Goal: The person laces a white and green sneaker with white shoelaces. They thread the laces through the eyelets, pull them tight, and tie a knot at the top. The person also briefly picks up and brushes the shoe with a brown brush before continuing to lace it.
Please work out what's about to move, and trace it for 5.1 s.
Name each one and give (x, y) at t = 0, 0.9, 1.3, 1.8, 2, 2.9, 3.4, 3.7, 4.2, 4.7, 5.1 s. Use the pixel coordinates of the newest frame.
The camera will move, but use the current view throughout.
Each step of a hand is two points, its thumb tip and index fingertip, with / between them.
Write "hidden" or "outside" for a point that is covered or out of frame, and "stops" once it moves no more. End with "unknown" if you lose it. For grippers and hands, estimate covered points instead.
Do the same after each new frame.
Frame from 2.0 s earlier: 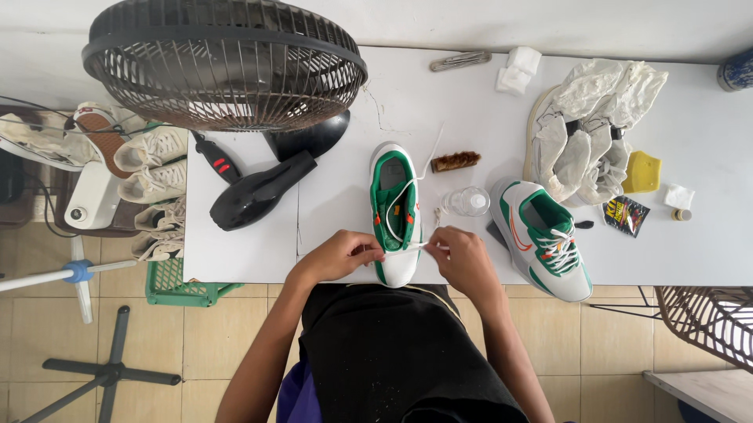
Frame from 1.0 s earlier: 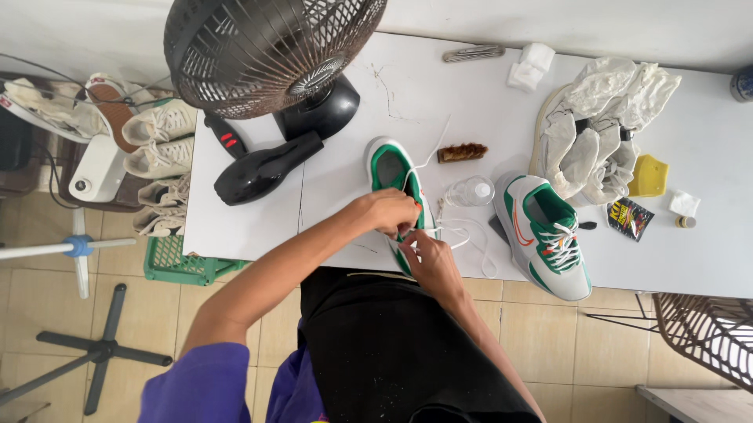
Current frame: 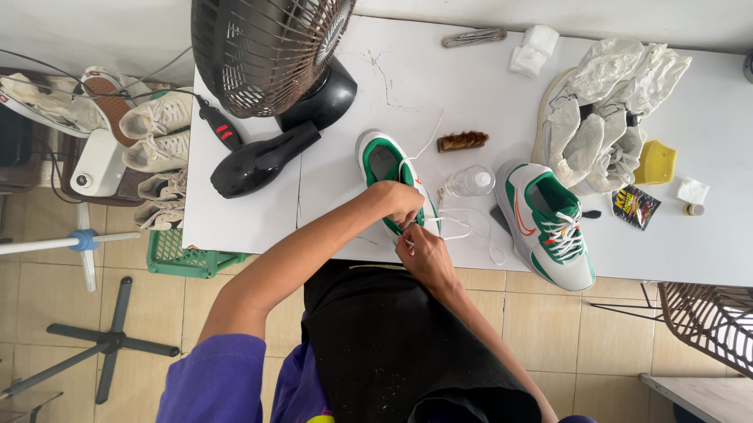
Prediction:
white and green sneaker: (395, 194) (403, 199) (405, 207) (405, 207) (405, 207) (405, 207) (405, 207) (405, 207) (415, 229) (403, 201) (400, 197)
white shoelace: (428, 220) (408, 204) (404, 182) (409, 189) (403, 196) (419, 206) (433, 218) (438, 225) (455, 216) stops
left hand: (400, 231)/(405, 240) (404, 170)/(407, 169) (404, 138)/(407, 138) (405, 175)/(404, 156) (397, 186)/(389, 153) (428, 171)/(421, 156) (446, 191)/(442, 172) (447, 196)/(444, 179) (469, 208)/(468, 191) (437, 264)/(450, 185) (403, 224)/(413, 222)
right hand: (403, 245)/(407, 249) (395, 255)/(403, 242) (414, 167)/(418, 159) (406, 187)/(413, 171) (415, 190)/(417, 186) (479, 181)/(514, 163) (445, 189)/(455, 179) (447, 195)/(454, 191) (403, 234)/(419, 205) (432, 226)/(434, 239) (421, 256)/(426, 223)

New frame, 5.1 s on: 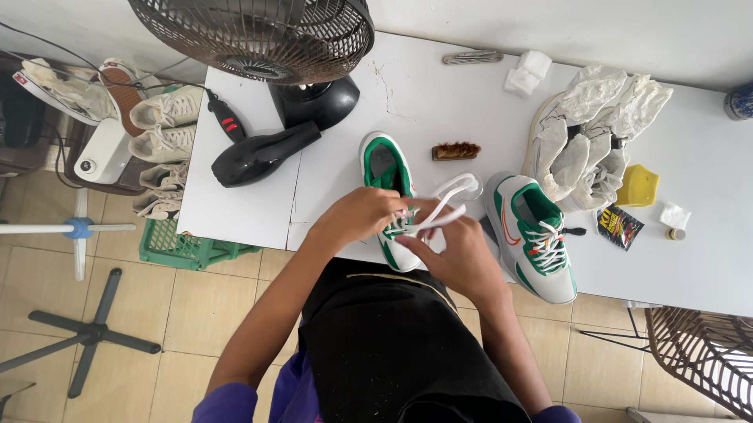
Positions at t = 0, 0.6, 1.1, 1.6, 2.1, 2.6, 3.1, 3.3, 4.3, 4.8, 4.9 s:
white and green sneaker: (392, 200) (393, 204) (391, 203) (390, 200) (389, 200) (388, 199) (391, 198) (391, 193) (387, 218) stops
white shoelace: (435, 215) (404, 204) (410, 210) (412, 210) (413, 210) (415, 210) (416, 207) (423, 211) (465, 215) (462, 196) (468, 191)
left hand: (392, 224)/(402, 224) (393, 205)/(401, 193) (398, 232)/(397, 215) (397, 224)/(389, 217) (394, 225)/(387, 219) (402, 207)/(395, 201) (415, 220)/(402, 219) (421, 225)/(404, 226) (441, 243)/(436, 238) (530, 213)/(527, 183) (589, 185)/(556, 151)
right hand: (404, 249)/(411, 218) (409, 236)/(404, 233) (409, 237)/(407, 234) (393, 241)/(391, 238) (388, 248)/(396, 253) (386, 245)/(398, 237) (397, 239)/(414, 220) (398, 230)/(401, 232) (502, 235)/(478, 242) (642, 190)/(579, 189) (682, 162)/(612, 166)

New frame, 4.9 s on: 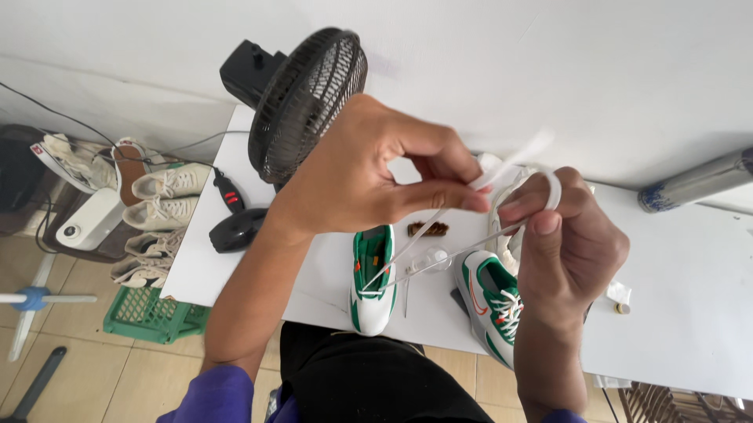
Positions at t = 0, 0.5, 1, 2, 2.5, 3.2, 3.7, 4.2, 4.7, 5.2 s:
white and green sneaker: (373, 274) (373, 274) (373, 274) (372, 260) (372, 256) (373, 251) (375, 241) (377, 292) stops
white shoelace: (429, 235) (442, 209) (432, 236) (379, 292) (374, 291) (376, 295) (369, 296) (371, 292) (451, 274) (448, 255)
left hand: (486, 222)/(473, 208) (567, 133)/(541, 120) (552, 181)/(549, 177) (360, 297)/(369, 291) (369, 279)/(370, 288) (378, 272)/(376, 274) (374, 313)/(361, 297) (344, 311)/(340, 320) (365, 284)/(377, 318) (420, 140)/(455, 149)
right hand: (546, 219)/(519, 226) (604, 134)/(592, 132) (496, 148)/(516, 174) (381, 316)/(389, 313) (371, 305)/(371, 294) (376, 305)/(390, 297) (375, 316)/(387, 326) (422, 319)/(413, 316) (502, 281)/(468, 285) (539, 164)/(553, 182)

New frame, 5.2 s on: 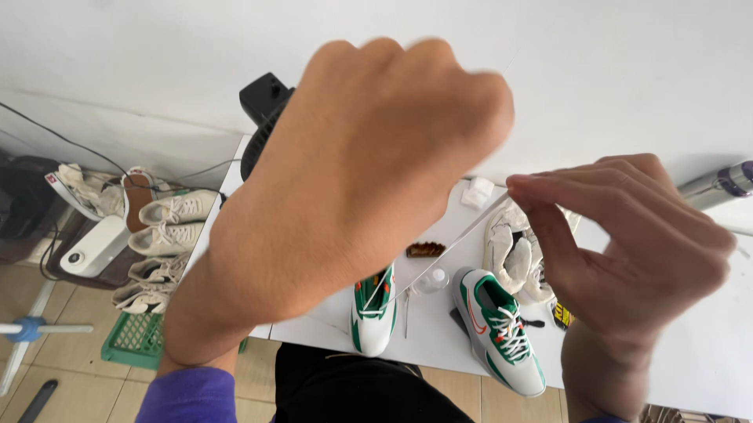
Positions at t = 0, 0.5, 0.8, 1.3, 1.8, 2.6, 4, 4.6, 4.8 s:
white shoelace: (441, 256) (433, 220) (437, 214) (447, 220) (456, 231) (451, 241) (380, 307) stops
left hand: (415, 157)/(443, 164) (528, 163)/(516, 105) (550, 146)/(528, 110) (565, 148)/(549, 119) (595, 145)/(567, 105) (588, 152)/(556, 113) (367, 309)/(368, 308) (377, 314)/(374, 310) (377, 313)/(371, 312)
right hand: (517, 177)/(529, 191) (551, 143)/(608, 120) (576, 132)/(604, 128) (599, 140)/(605, 127) (619, 144)/(615, 133) (617, 141)/(611, 133) (398, 330)/(396, 327) (377, 322)/(376, 320) (378, 322)/(381, 318)

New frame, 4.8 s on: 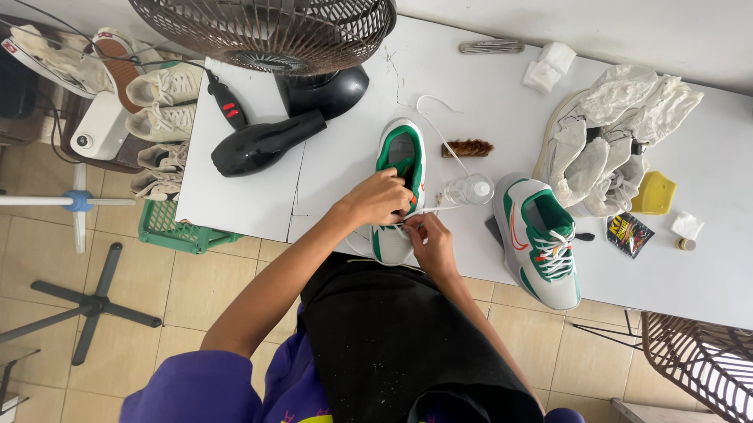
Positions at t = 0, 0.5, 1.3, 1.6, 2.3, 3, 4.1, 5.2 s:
white shoelace: (412, 215) (411, 218) (385, 212) (386, 205) (405, 216) (382, 215) (375, 219) (379, 214)
left hand: (405, 221)/(398, 220) (397, 229)/(400, 226) (353, 197)/(354, 211) (370, 217)/(374, 226) (398, 250)/(409, 246) (381, 220)/(378, 210) (350, 293)/(344, 294) (384, 227)/(381, 213)
right hand: (406, 232)/(409, 228) (403, 237)/(411, 235) (501, 287)/(494, 278) (708, 264)/(710, 258) (418, 207)/(416, 203) (388, 218)/(389, 220) (401, 245)/(397, 221) (397, 220)/(398, 218)

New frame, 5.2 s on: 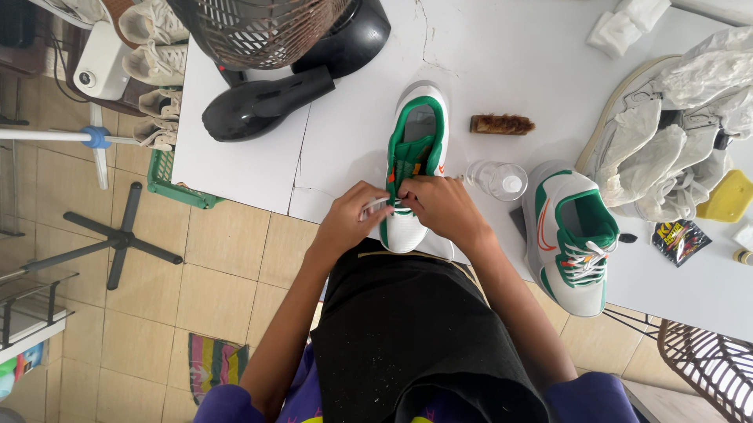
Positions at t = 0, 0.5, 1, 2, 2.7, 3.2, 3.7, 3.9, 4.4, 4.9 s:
white shoelace: (386, 206) (396, 209) (409, 209) (409, 218) (393, 219) (410, 218) (414, 214) (414, 213) (419, 216) (423, 226)
left hand: (392, 218)/(390, 200) (387, 199)/(383, 209) (392, 208)/(398, 203) (410, 313)/(416, 250) (371, 246)/(368, 201) (411, 217)/(407, 219) (412, 209)/(405, 213) (415, 205)/(409, 211) (421, 210)/(418, 214) (409, 232)/(403, 224)
right hand: (408, 208)/(410, 206) (409, 208)/(409, 205) (411, 250)/(416, 261) (415, 260)/(421, 271) (425, 242)/(426, 254) (432, 207)/(425, 206) (439, 204)/(428, 200) (440, 206)/(429, 200) (429, 221)/(434, 216) (463, 261)/(466, 256)

